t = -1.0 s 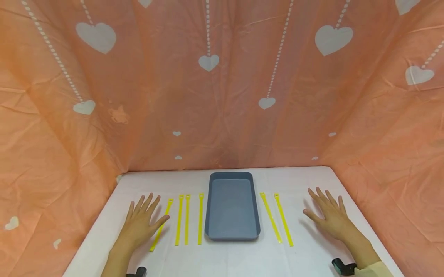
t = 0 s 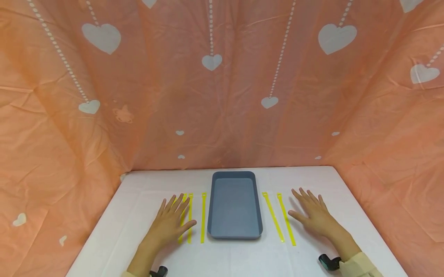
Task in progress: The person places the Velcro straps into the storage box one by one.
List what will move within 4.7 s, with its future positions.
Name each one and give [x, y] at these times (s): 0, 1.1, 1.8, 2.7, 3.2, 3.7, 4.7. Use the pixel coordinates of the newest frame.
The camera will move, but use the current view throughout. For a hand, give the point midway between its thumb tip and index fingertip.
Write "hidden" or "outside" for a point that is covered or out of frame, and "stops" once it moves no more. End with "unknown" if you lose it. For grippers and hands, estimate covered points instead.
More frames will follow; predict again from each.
yellow Velcro strap: [287, 219] [287, 219] [287, 219] [290, 219] [292, 219] [290, 217] [282, 203]
left hand: [189, 210] [214, 215] [216, 216] [219, 217] unknown

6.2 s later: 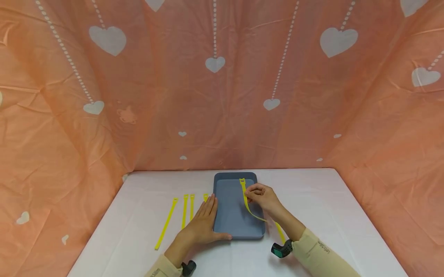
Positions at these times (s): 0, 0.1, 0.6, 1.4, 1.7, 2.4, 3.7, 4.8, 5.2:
yellow Velcro strap: [248, 208] [247, 208] [240, 202] [230, 203] [228, 205] [223, 206] [218, 204] stops
right hand: [243, 193] [242, 193] [237, 190] [228, 190] [225, 192] [222, 194] [217, 194] stops

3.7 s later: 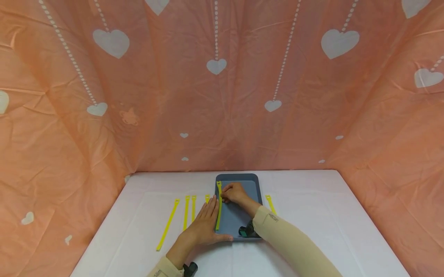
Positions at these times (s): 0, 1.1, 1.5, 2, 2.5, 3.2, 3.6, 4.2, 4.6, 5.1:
yellow Velcro strap: [274, 212] [274, 212] [274, 212] [274, 212] [274, 212] [274, 212] [274, 212] [274, 212] [278, 217] [281, 218]
right hand: [219, 195] [219, 196] [219, 196] [227, 191] [246, 189] [267, 194] [271, 201] [269, 205] stops

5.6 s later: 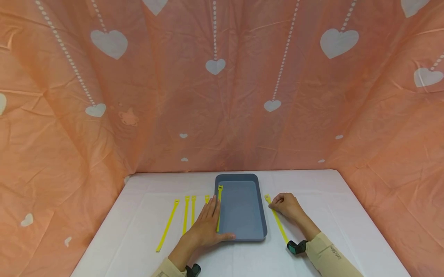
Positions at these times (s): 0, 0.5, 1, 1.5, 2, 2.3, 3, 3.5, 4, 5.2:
yellow Velcro strap: [277, 220] [278, 217] [280, 215] [279, 211] [275, 205] [271, 202] [261, 197] [251, 200] [241, 202] [230, 205]
right hand: [269, 207] [271, 204] [272, 200] [272, 196] [271, 191] [269, 187] [260, 182] [250, 185] [239, 187] [227, 191]

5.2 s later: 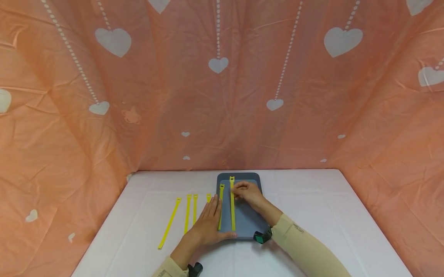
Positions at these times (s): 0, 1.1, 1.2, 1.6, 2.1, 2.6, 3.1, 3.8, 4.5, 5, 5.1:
right hand: [229, 190] [226, 193] [226, 193] [226, 195] [226, 195] [226, 196] [226, 195] [233, 190] [248, 191] [252, 200] [252, 203]

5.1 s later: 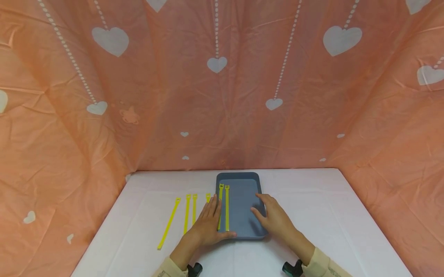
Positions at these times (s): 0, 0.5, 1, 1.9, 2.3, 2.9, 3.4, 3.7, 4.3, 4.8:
right hand: [251, 202] [250, 209] [249, 214] stops

